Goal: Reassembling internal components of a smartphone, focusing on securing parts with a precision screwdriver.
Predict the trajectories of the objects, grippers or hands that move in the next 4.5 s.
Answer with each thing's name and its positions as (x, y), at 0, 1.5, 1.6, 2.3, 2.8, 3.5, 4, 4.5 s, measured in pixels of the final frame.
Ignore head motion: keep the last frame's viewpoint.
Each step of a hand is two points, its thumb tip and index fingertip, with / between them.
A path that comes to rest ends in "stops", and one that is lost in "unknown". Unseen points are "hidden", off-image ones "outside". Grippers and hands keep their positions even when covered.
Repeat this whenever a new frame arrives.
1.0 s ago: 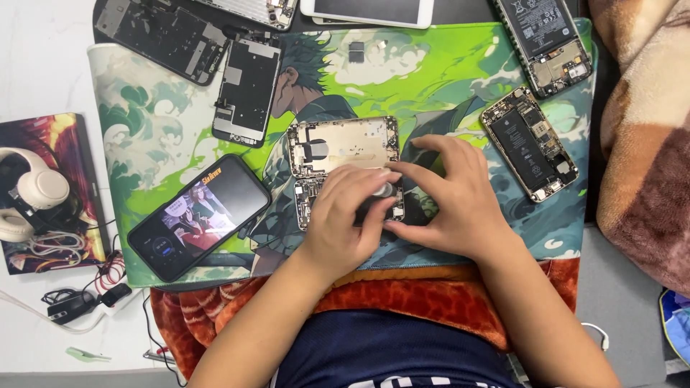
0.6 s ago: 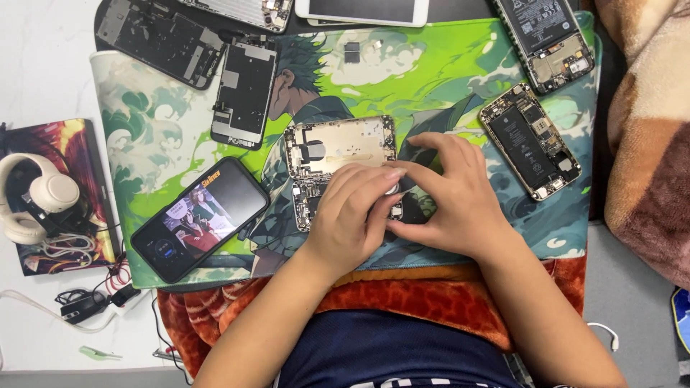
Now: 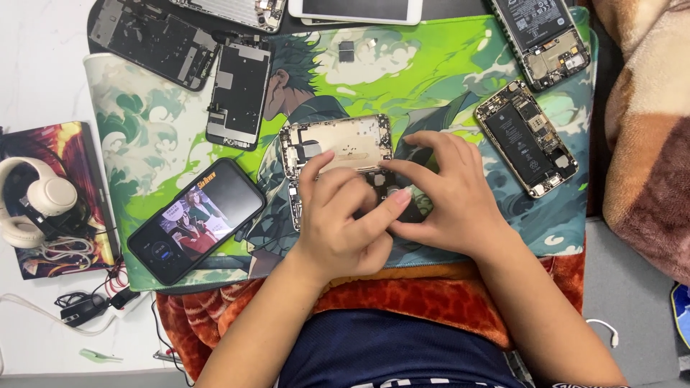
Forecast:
precision screwdriver with round silver cap: (394, 195) (395, 197) (382, 193) (373, 186) (383, 184) hidden hidden (373, 190)
left hand: (373, 217)/(405, 200) (392, 196)/(396, 185) (385, 197)/(376, 184) (383, 192)/(375, 168) (392, 191)/(390, 165) (392, 202)/(413, 187) (392, 200)/(407, 187) (384, 196)/(369, 178)
right hand: (387, 208)/(386, 165) (386, 213)/(386, 165) (385, 209)/(391, 173) (382, 216)/(387, 163) (384, 216)/(391, 164) (383, 217)/(390, 167) (386, 217)/(389, 166) (397, 187)/(398, 184)

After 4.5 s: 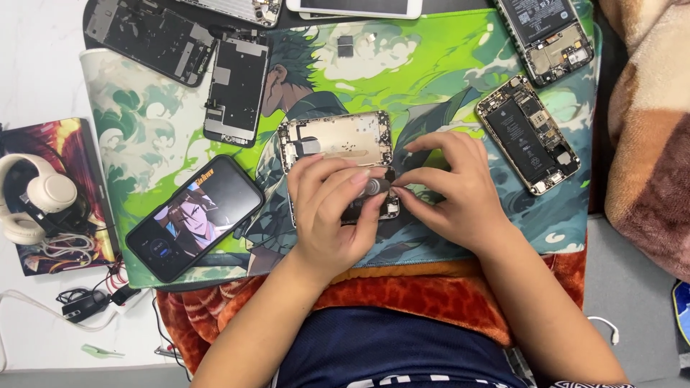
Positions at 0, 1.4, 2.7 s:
precision screwdriver with round silver cap: (373, 188) (381, 196) (398, 205)
left hand: (384, 193)/(368, 175) (388, 206)/(382, 186) (384, 228)/(421, 214)
right hand: (397, 184)/(398, 181) (382, 222)/(385, 162) (391, 210)/(389, 164)

